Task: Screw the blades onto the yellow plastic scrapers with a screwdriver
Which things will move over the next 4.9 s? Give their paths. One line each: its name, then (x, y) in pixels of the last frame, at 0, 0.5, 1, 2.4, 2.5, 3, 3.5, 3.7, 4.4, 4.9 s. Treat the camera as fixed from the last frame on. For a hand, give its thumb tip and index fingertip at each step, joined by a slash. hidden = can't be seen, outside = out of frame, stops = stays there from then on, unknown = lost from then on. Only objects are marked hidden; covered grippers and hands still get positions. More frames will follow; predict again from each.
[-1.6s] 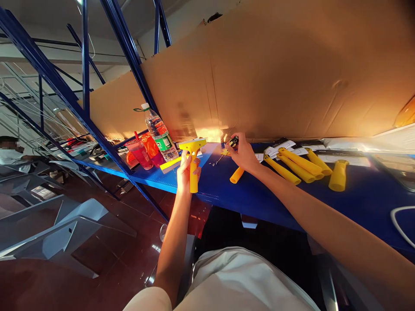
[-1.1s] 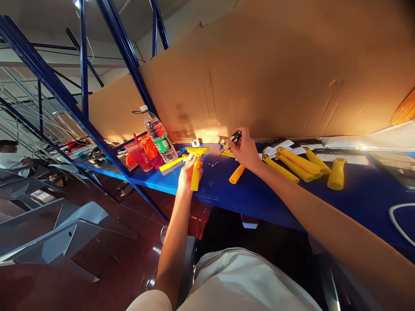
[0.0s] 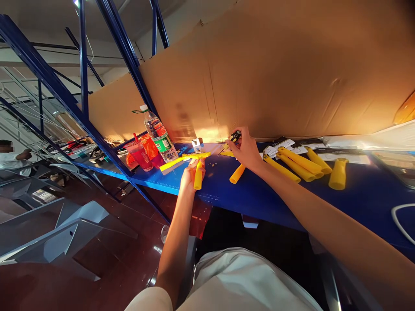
yellow plastic scraper: (199, 167) (205, 169) (209, 169) stops
left hand: (198, 160)/(199, 152) (205, 162)/(206, 155) (209, 162)/(211, 153) stops
right hand: (226, 141)/(232, 134) (227, 134)/(234, 127) (221, 139)/(229, 129) (218, 142)/(228, 133) (218, 143)/(228, 133) (219, 143)/(228, 133) (218, 142)/(228, 133) (219, 141)/(229, 133) (227, 136)/(240, 137) (231, 133)/(243, 135)

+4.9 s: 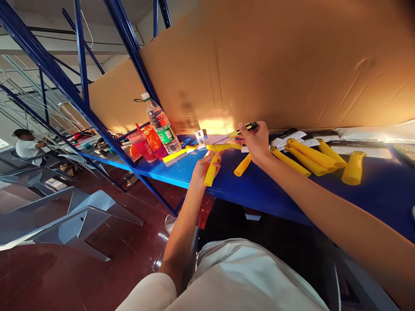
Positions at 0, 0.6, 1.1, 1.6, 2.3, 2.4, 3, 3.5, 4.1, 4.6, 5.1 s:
right hand: (238, 122)/(250, 126) (226, 132)/(237, 122) (227, 131)/(238, 121) (228, 130)/(240, 118) (231, 129)/(238, 117) (231, 128)/(239, 115) (227, 131)/(239, 115) (226, 132)/(236, 116) (230, 129)/(236, 108) (228, 131)/(235, 110) (225, 133)/(236, 109)

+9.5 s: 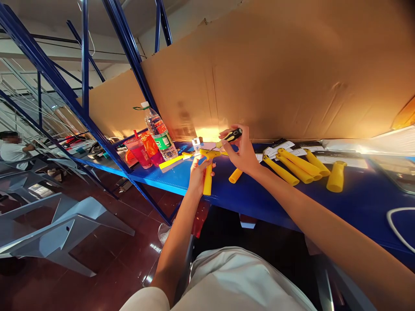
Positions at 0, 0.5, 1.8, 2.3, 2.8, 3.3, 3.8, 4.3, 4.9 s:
right hand: (223, 142)/(228, 127) (222, 142)/(229, 123) (221, 144)/(228, 122) (222, 143)/(228, 116) (221, 141)/(225, 121) (225, 140)/(232, 113) (224, 142)/(225, 121) stops

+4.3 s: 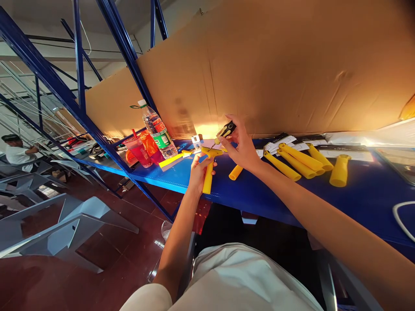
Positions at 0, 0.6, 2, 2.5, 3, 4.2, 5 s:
black and yellow screwdriver: (222, 135) (222, 135) (224, 135) (234, 131) (224, 144) (231, 134) (230, 133)
left hand: (215, 157)/(206, 153) (215, 158)/(205, 154) (215, 158)/(206, 153) (208, 155)/(198, 152) (208, 155)/(197, 152) (207, 155)/(198, 154) (208, 156)/(201, 154)
right hand: (222, 139)/(222, 115) (220, 139)/(222, 117) (220, 138)/(224, 118) (229, 131)/(240, 115) (219, 146)/(223, 134) (226, 135)/(235, 122) (225, 134)/(234, 120)

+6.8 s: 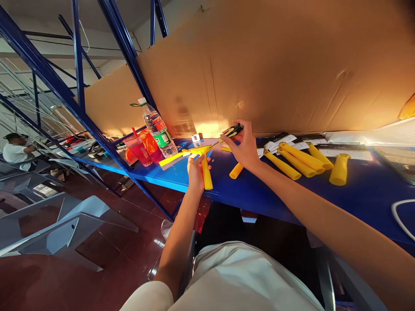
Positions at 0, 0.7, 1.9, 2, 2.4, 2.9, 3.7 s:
yellow plastic scraper: (205, 163) (201, 165) (197, 165) stops
black and yellow screwdriver: (227, 135) (214, 131) (194, 124) (195, 124) (200, 125) stops
left hand: (206, 154)/(198, 154) (200, 154)/(192, 155) stops
right hand: (222, 137)/(231, 123) (210, 134)/(217, 119) (190, 129)/(189, 123) (192, 128)/(191, 124) (193, 134)/(202, 129) (199, 131)/(195, 126) (195, 131)/(196, 128)

